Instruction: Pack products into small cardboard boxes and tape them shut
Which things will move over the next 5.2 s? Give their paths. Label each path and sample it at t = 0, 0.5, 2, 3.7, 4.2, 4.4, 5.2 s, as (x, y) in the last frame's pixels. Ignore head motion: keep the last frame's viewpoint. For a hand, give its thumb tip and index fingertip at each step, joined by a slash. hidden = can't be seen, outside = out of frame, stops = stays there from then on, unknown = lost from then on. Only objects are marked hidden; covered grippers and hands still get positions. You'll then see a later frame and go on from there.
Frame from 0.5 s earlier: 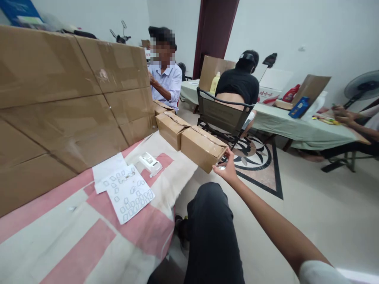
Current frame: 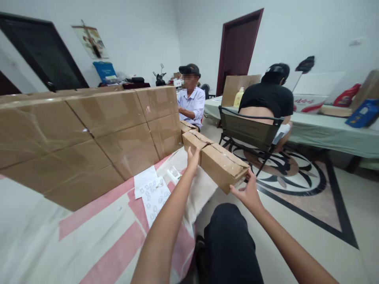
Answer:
small cardboard box: (223, 166) (217, 162) (209, 141) stops
small cardboard box: hidden hidden hidden (83, 161) (28, 219) (64, 208) (94, 272)
blue snack packet: hidden hidden (44, 174) (44, 174) outside outside outside

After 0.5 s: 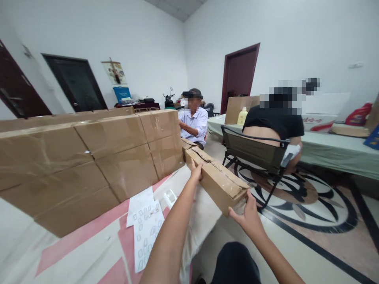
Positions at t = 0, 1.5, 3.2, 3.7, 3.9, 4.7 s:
small cardboard box: (220, 184) (212, 160) stops
small cardboard box: hidden hidden (83, 179) (12, 244) (50, 234) outside
blue snack packet: hidden (41, 193) (41, 193) outside outside outside
right hand: (230, 205)/(247, 188) outside/(11, 224) outside/(14, 202) outside outside outside

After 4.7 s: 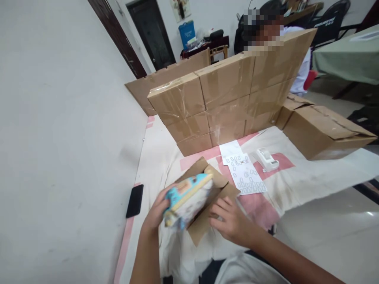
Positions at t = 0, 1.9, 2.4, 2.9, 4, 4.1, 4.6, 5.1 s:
small cardboard box: (204, 199) (197, 192) (197, 192) (197, 192) (206, 200) (203, 199) (193, 193) (197, 184)
blue snack packet: (188, 199) (207, 192) (207, 192) (207, 192) (209, 197) hidden hidden hidden

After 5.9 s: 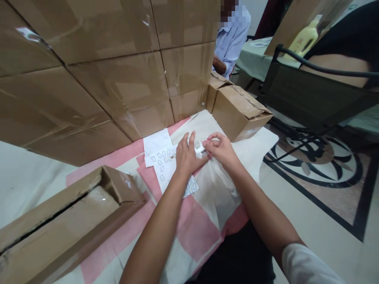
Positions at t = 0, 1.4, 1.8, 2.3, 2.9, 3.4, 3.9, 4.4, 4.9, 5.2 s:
small cardboard box: (65, 230) (65, 230) (65, 230) (65, 230) (65, 230) (56, 240) (80, 221) (83, 217) (74, 218) (63, 229)
strip of clear tape: hidden hidden (186, 158) (105, 266) hidden hidden outside outside outside outside
left hand: (208, 154)/(193, 132) (210, 147)/(211, 144) (190, 138)/(186, 143) (153, 143)/(171, 145) outside outside (48, 236)/(42, 216) (43, 218)/(50, 197) (73, 252)/(64, 225) (137, 235)/(141, 224)
right hand: (202, 144)/(209, 140) (211, 152)/(212, 160) (196, 150)/(198, 151) (183, 188)/(192, 160) outside (49, 234)/(29, 216) (62, 222)/(57, 208) (65, 220)/(62, 210) (129, 171)/(124, 167) (180, 158)/(174, 158)

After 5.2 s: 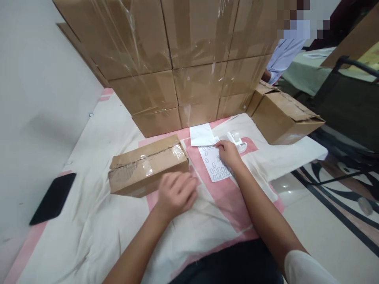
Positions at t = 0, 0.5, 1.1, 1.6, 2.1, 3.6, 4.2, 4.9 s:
small label sticker: hidden hidden hidden hidden hidden (187, 148) (185, 152) (183, 157)
left hand: (192, 183)/(196, 177) (225, 176)/(222, 165) (225, 175)/(221, 166) (224, 178)/(220, 171) (223, 177)/(219, 173) (176, 139)/(175, 134) (171, 143)/(164, 150) (171, 144)/(163, 150)
right hand: (220, 147)/(214, 146) (220, 148)/(214, 148) (219, 147)/(214, 143) (211, 153)/(207, 149) (210, 153)/(208, 153) (188, 149)/(192, 149) (182, 158)/(184, 155) (182, 159)/(176, 150)

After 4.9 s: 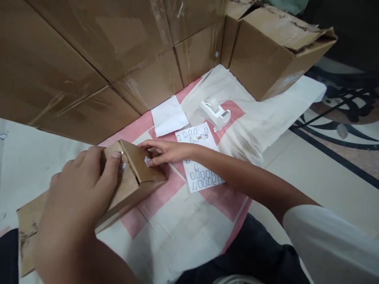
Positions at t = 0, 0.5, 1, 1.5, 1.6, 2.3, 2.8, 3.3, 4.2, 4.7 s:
small cardboard box: (95, 201) (85, 205) (265, 90) (329, 98) (318, 90) (260, 67) stops
left hand: (114, 154)/(109, 166) (110, 156)/(114, 162) (28, 173)/(29, 162) (154, 147)/(155, 143) (153, 146)/(155, 143) (153, 146)/(155, 143) (95, 150)/(95, 150) stops
right hand: (145, 166)/(135, 154) (154, 201)/(130, 151) (274, 159)/(302, 112) (308, 133)/(357, 118) (301, 127)/(352, 108) (120, 231)/(126, 218) (36, 243)/(51, 233) (48, 243)/(56, 232) (57, 241)/(67, 233) (78, 136)/(73, 122)

